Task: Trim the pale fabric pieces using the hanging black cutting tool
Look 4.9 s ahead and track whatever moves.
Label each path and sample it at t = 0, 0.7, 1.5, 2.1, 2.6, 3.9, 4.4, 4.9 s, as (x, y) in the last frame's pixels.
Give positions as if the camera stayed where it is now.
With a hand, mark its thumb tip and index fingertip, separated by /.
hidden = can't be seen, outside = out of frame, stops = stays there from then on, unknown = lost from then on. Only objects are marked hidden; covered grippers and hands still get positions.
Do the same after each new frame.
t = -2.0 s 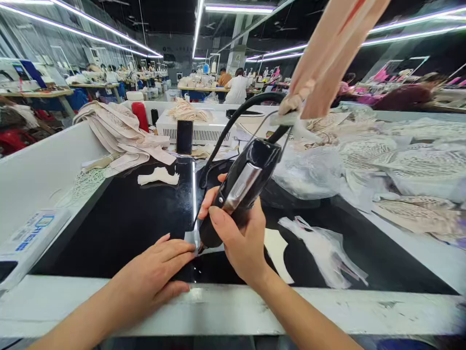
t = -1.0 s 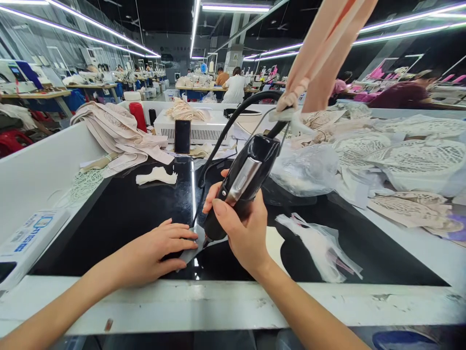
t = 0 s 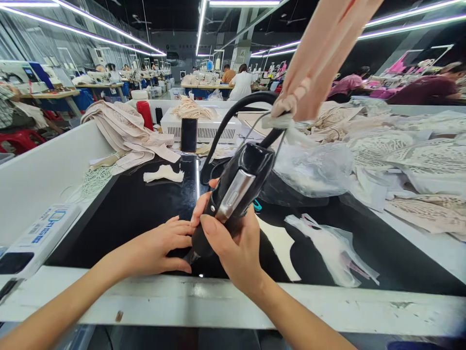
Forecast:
black hanging cutting tool: (233, 196) (281, 182) (292, 182) (283, 166) (296, 163) stops
translucent pale fabric piece: (191, 256) (209, 244) (212, 242) (202, 241) (193, 233) (170, 174) hidden hidden
left hand: (190, 271)/(200, 258) (207, 263)/(221, 241) (204, 260)/(222, 240) (194, 229)/(195, 229) (189, 218)/(188, 225) unknown
right hand: (196, 215)/(211, 197) (242, 192)/(256, 183) (253, 188)/(266, 181) (267, 188)/(302, 160) (200, 221)/(197, 219) (172, 175)/(175, 168) (177, 274)/(178, 272) (284, 262)/(276, 261)

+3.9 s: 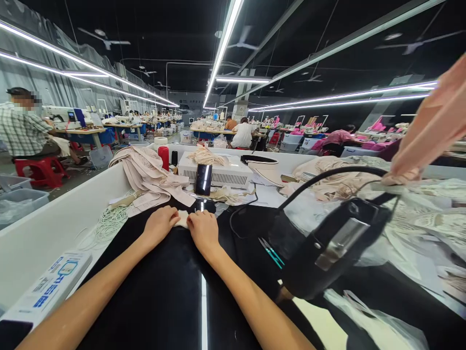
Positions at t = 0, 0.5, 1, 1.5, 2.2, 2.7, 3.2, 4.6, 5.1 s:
translucent pale fabric piece: hidden hidden hidden hidden (377, 327) (456, 348) outside (204, 335) (204, 317)
right hand: (185, 221)/(188, 212) outside outside outside (347, 327)/(343, 339) outside/(428, 306) outside/(309, 349) outside (372, 327)/(357, 321)

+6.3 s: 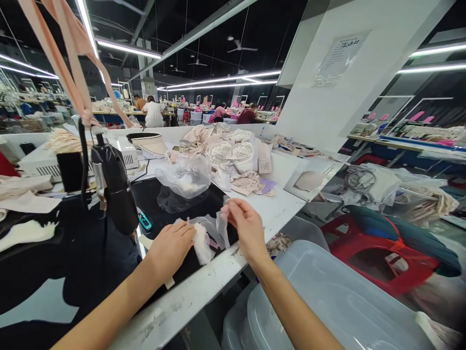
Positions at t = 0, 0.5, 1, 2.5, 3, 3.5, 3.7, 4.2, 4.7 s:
translucent pale fabric piece: (45, 302) (45, 302) (45, 302) (45, 302) (45, 302) (65, 294) (49, 311) (38, 310) (53, 307)
translucent pale fabric piece: (222, 227) (222, 226) outside outside outside outside outside (46, 327) (55, 311)
left hand: (192, 240)/(198, 233) (185, 239)/(194, 237) (142, 307)/(134, 321) outside outside (37, 337)/(55, 306) outside/(51, 320) (45, 315)/(33, 342) (37, 306)/(30, 325)
right hand: (230, 200)/(227, 203) (219, 206)/(216, 211) (136, 295)/(135, 295) (113, 315)/(112, 311) unknown

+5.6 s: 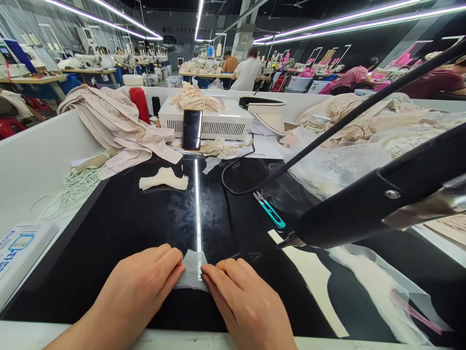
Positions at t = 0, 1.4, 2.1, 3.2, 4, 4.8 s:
black hanging cutting tool: (393, 194) (393, 194) (349, 192) (285, 197) (323, 192) hidden
translucent pale fabric piece: (192, 267) (214, 290) (217, 293) (215, 291) (219, 294) (223, 296)
translucent pale fabric piece: (192, 270) (214, 289) (217, 292) (215, 291) (219, 293) (222, 295)
left hand: (180, 261)/(175, 275) (209, 303)/(210, 284) (214, 310)/(212, 285) (211, 307)/(211, 287) (209, 310)/(212, 287) (216, 329)/(218, 292)
right hand: (213, 271)/(203, 271) (355, 258)/outside (269, 242)/(269, 201) (231, 225)/(247, 201) (250, 227)/(267, 197) unknown

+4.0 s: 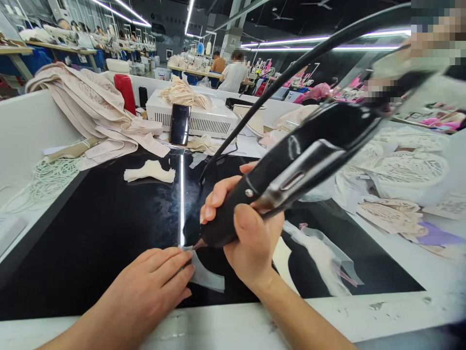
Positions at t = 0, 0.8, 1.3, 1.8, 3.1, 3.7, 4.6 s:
black hanging cutting tool: (288, 177) (383, 237) (384, 238) (388, 238) (388, 231) (354, 227) (352, 211)
translucent pale fabric piece: (202, 273) (204, 274) (201, 268) (201, 265) (201, 266) (202, 268) (184, 265)
translucent pale fabric piece: (202, 273) (204, 274) (201, 268) (201, 265) (201, 266) (202, 268) (184, 265)
left hand: (193, 287)/(196, 269) (198, 302)/(201, 272) (217, 321)/(219, 286) (217, 313)/(219, 278) (218, 310)/(219, 277) (220, 312)/(221, 278) (165, 290)/(175, 255)
right hand: (232, 204)/(246, 183) (328, 292)/(313, 224) (327, 284)/(306, 233) (319, 279)/(302, 243) (319, 270)/(314, 235) (302, 254)/(302, 229) (287, 253)/(281, 226)

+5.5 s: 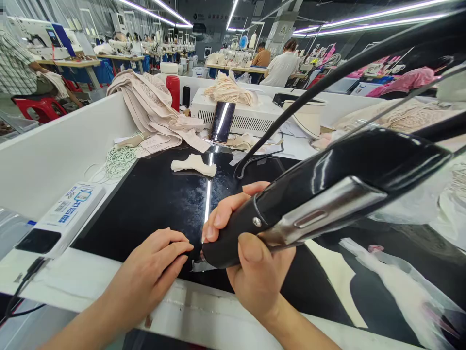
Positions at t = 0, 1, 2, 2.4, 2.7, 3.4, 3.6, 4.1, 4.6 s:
black hanging cutting tool: (320, 198) (403, 171) (340, 188) (337, 197) (335, 203) (392, 185) (395, 188) (322, 179) (328, 185)
translucent pale fabric piece: (197, 262) (229, 258) (225, 255) (219, 258) (214, 258) (220, 244) (209, 229) (209, 233) (209, 234)
translucent pale fabric piece: (197, 262) (229, 258) (225, 255) (219, 258) (214, 258) (220, 244) (209, 229) (209, 233) (209, 234)
left hand: (182, 255)/(195, 250) (211, 258)/(228, 249) (206, 288)/(231, 241) (206, 287)/(228, 249) (206, 287)/(231, 244) (197, 234)/(201, 240) (194, 207)/(205, 209) (206, 264)/(224, 228) (203, 264)/(222, 228)
right hand: (239, 230)/(251, 196) (289, 196)/(320, 161) (267, 205)/(284, 175) (265, 215)/(278, 183) (263, 227)/(274, 191) (307, 194)/(326, 173) (306, 198)/(326, 175) (255, 186)/(285, 171) (257, 190)/(285, 181)

